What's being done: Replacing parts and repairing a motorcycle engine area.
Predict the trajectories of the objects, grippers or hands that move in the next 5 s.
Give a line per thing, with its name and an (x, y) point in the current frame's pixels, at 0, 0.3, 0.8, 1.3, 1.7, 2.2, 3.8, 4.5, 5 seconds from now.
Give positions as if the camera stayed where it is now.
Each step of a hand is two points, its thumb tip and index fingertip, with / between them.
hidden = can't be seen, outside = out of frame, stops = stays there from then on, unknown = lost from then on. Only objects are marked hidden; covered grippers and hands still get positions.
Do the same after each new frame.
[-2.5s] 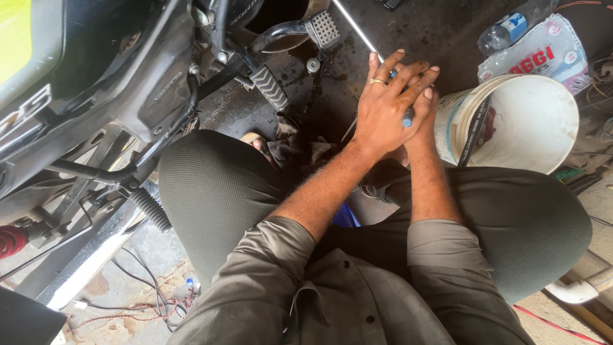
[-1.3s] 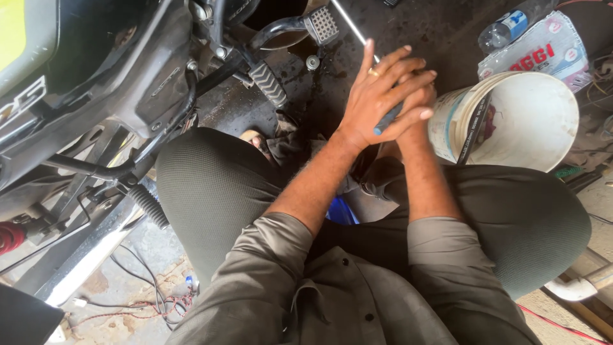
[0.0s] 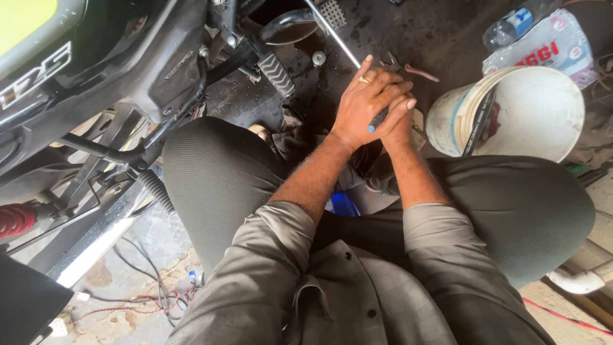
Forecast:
T-handle socket wrench with blue grip: (356, 63) (348, 63) (348, 63) (345, 63) (344, 60) (345, 60) (342, 145) (382, 98) (382, 98)
kick-start lever with ribbed rubber grip: (230, 15) (230, 15) (230, 15) (230, 15) (230, 15) (230, 15) hidden (237, 102) (244, 103)
left hand: (412, 102)/(410, 87) (408, 109)/(407, 89) (403, 108)/(411, 89) (401, 111)/(411, 87) (403, 108)/(404, 77) (408, 84)/(399, 78) unknown
right hand: (365, 92)/(370, 78) (365, 92)/(370, 80) (362, 95)/(372, 76) (364, 101)/(374, 81) (362, 97)/(366, 93) (378, 80)/(365, 77) (345, 184)/(351, 172) (303, 191)/(301, 173) (314, 177)/(310, 163)

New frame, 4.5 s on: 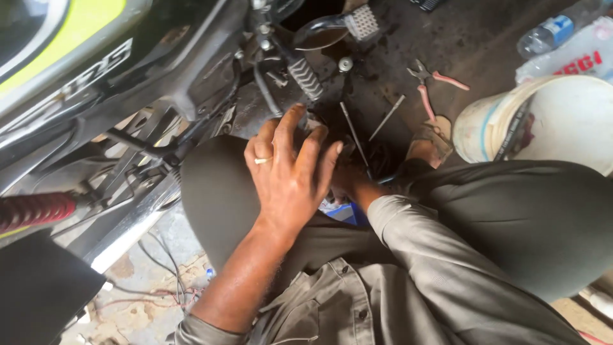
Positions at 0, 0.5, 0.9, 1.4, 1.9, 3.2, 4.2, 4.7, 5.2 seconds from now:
pliers with pink handles: (429, 83) (429, 83) (429, 83) (429, 83) (429, 83) (407, 23) outside stops
dirty grey rag: hidden hidden (396, 151) (352, 117) (372, 143) (384, 103) stops
kick-start lever with ribbed rubber grip: (270, 100) (276, 100) (284, 99) stops
left hand: (337, 145)/(320, 127) (350, 160)/(354, 146) (376, 166)/(343, 118) (356, 130)/(352, 132) (365, 173)/(360, 167) (372, 77)/(350, 67) (343, 72)/(347, 58) (321, 17)/(359, 11) (326, 15)/(350, 8)
right hand: (320, 193)/(319, 176) (332, 181)/(329, 166) (376, 141)/(376, 129) (363, 102)/(348, 102) (363, 102)/(371, 103) (400, 51)/(389, 23) (325, 41)/(347, 1) (339, 21)/outside (333, 33)/outside

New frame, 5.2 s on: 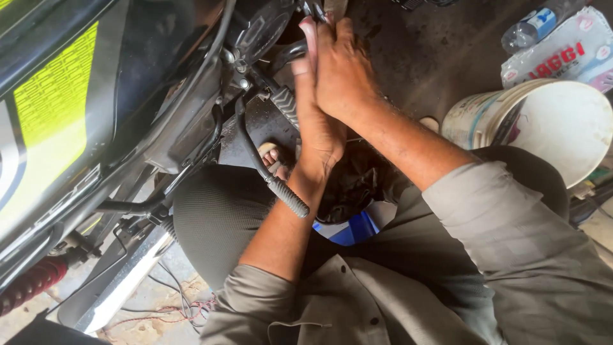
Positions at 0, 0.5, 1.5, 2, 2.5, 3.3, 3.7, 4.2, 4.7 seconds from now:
pliers with pink handles: (312, 21) (303, 27) (352, 39) (374, 45) (402, 95) (384, 105) stops
left hand: (295, 67)/(321, 45) (282, 48)/(330, 31) (348, 26)/(364, 19) (406, 134)/(379, 127) (363, 181)/(361, 160) (379, 181)/(374, 162) (367, 182)/(376, 159) stops
right hand: (308, 69)/(317, 18) (300, 72)/(325, 1) (350, 45)/(348, 21) (375, 62)/(383, 16) (390, 115)/(405, 93) outside outside outside outside

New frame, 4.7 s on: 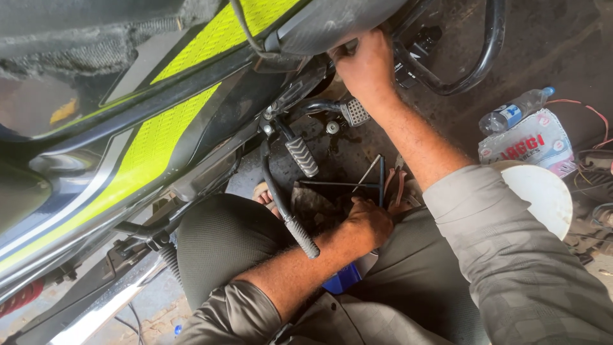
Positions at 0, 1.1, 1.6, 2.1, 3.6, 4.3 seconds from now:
black oil dipstick: (349, 47) (345, 47) (350, 48) hidden (388, 160) (382, 160)
left hand: (367, 241)/(378, 217) (363, 239)/(376, 214) (364, 240)/(376, 216) (361, 245)/(375, 217) (366, 211)/(366, 195) (363, 198)/(356, 190)
right hand: (336, 48)/(336, 44) (338, 51)/(348, 35) (336, 46)/(356, 33) (340, 52)/(346, 44) (371, 183)/(387, 173) (315, 230)/(322, 208)

